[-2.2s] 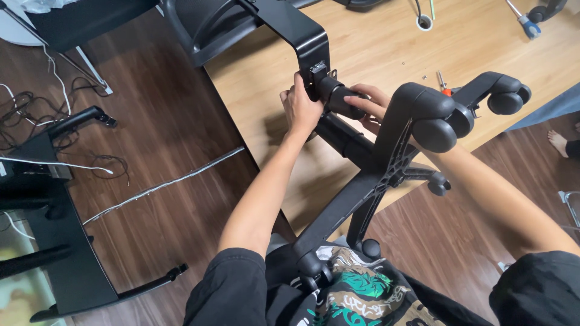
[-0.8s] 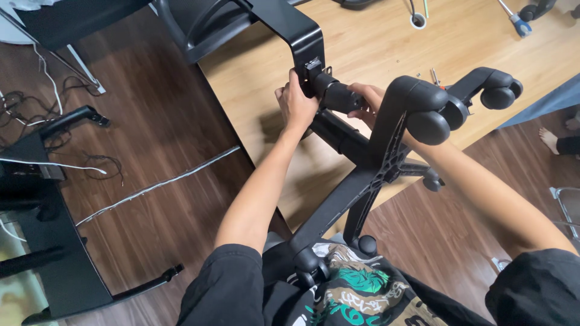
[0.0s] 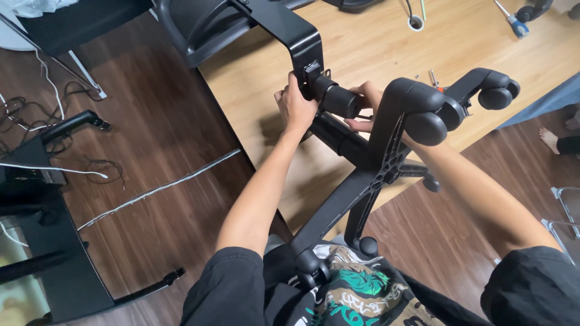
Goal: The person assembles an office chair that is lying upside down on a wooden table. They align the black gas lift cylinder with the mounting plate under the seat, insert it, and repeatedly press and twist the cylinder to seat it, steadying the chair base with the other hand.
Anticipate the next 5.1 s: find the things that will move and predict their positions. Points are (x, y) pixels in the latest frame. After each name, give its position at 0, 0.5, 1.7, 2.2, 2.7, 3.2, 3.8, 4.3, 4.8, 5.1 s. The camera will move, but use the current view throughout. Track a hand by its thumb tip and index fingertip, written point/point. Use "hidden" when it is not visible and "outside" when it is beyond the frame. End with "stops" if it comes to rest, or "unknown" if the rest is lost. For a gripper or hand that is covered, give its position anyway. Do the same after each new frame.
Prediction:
right hand: (346, 124)/(352, 95) (350, 108)/(362, 101) (350, 127)/(354, 86) (364, 103)/(376, 106) (361, 111)/(370, 95) (353, 112)/(366, 107) (355, 116)/(363, 94) (355, 117)/(357, 92) (347, 117)/(362, 100) (364, 112)/(348, 84)

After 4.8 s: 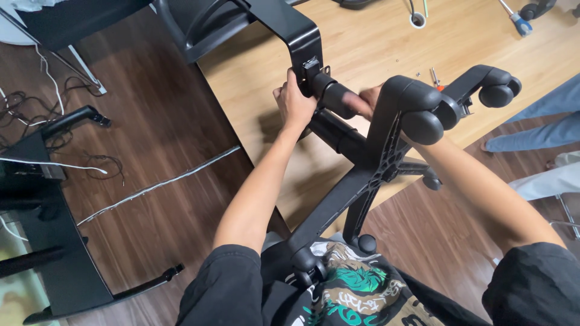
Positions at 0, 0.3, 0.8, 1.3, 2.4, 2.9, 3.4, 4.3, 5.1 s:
left hand: (317, 90)/(300, 69) (318, 89)/(299, 69) (318, 88)/(300, 71) (317, 88)/(300, 71) (319, 93)/(289, 64) stops
right hand: (347, 114)/(362, 97) (363, 109)/(347, 81) (361, 94)/(353, 74) (341, 123)/(357, 91) (338, 129)/(350, 98) (342, 104)/(353, 123) (352, 113)/(343, 94) (357, 93)/(359, 92) (351, 100)/(355, 99)

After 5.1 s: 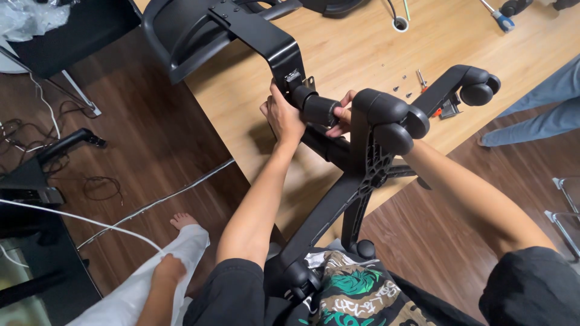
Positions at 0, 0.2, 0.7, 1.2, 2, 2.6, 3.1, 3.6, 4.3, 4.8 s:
black cylindrical tension knob: (321, 110) (322, 111) (323, 106) (325, 110) (344, 118) (337, 119) (350, 103) (350, 111) (332, 98) (336, 105)
right hand: (335, 110)/(340, 108) (339, 123)/(333, 93) (323, 126)/(339, 102) (325, 127)/(336, 99) (343, 140)/(338, 106) (335, 135)/(324, 101) (347, 123)/(349, 82) (347, 122)/(349, 90) (328, 110)/(330, 86) (335, 110)/(334, 94)

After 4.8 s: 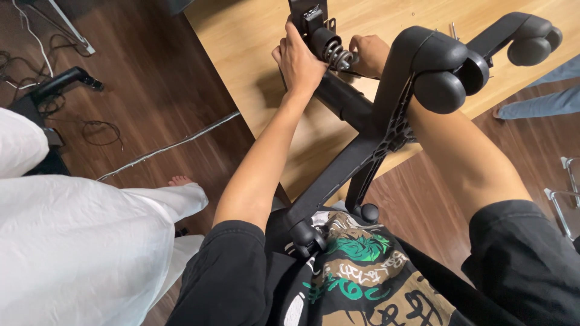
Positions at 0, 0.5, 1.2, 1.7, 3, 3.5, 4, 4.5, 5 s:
black cylindrical tension knob: (355, 60) (362, 64) (354, 48) (348, 35) (361, 53) (345, 53) (344, 57) (346, 52) (342, 57)
left hand: (326, 55)/(290, 19) (325, 53)/(291, 20) (324, 45)/(293, 2) (327, 41)/(293, 12) (338, 37)/(303, 10) (327, 46)/(303, 14) (317, 45)/(317, 38) (316, 50)/(312, 34) (321, 35)/(316, 35)
right hand: (353, 66)/(354, 47) (363, 59)/(365, 45) (363, 66)/(364, 61) (346, 41)/(354, 15) (347, 72)/(373, 43) (335, 53)/(357, 51) (345, 33)/(341, 51) (341, 33)/(362, 44) (337, 36)/(347, 43)

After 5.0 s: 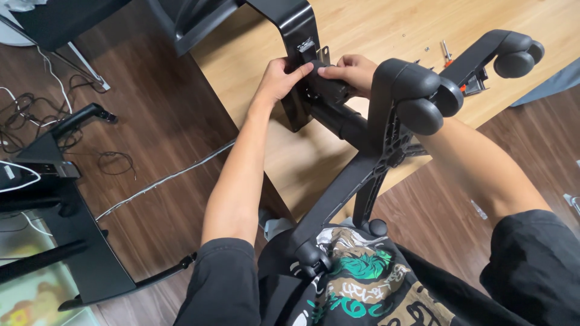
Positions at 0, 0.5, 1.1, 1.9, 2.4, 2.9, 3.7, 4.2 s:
black cylindrical tension knob: (330, 86) (333, 89) (333, 80) (341, 93) (343, 97) (346, 98) (357, 98) (355, 91)
metal coil spring: hidden hidden hidden hidden (331, 82) (336, 82) (341, 87) (338, 83)
left hand: (310, 67)/(307, 66) (317, 64)/(304, 63) (317, 67)/(310, 62) (315, 75)/(293, 48) (317, 79)/(284, 48) (332, 85)/(292, 51) (333, 84)/(303, 63) (330, 78)/(303, 46)
right hand: (322, 69)/(334, 73) (322, 90)/(335, 71) (324, 94)/(334, 66) (330, 78)/(333, 79) (330, 92)/(332, 88) (335, 92)/(338, 88) (345, 98)/(343, 89) (341, 96)/(343, 86)

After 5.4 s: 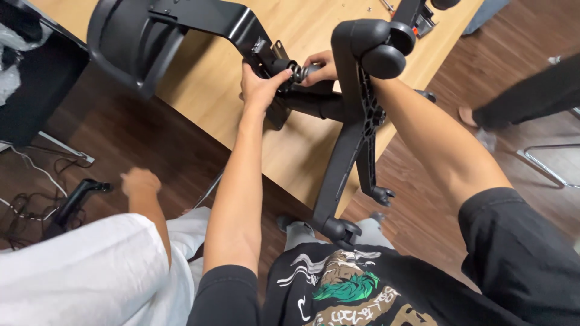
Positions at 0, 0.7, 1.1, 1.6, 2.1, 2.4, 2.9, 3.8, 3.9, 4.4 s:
metal coil spring: (298, 72) (299, 71) (301, 72) (297, 73) (293, 75) (298, 66) (294, 57) (287, 60) (287, 57) hidden
left hand: (289, 71)/(260, 54) (289, 70)/(261, 54) (291, 71)/(260, 52) (288, 71)/(256, 53) (279, 70)/(262, 60) (282, 68)/(269, 63) (283, 63)/(241, 44) (300, 70)/(278, 43) (295, 68)/(255, 42) (298, 67)/(295, 55)
right hand: (304, 86)/(304, 76) (303, 84)/(305, 77) (307, 83)/(306, 76) (290, 66)/(298, 65) (319, 65)/(312, 71) (310, 70)/(318, 72) (297, 57)/(318, 67) (299, 68)/(304, 65) (297, 67)/(302, 63) (301, 67)/(304, 60)

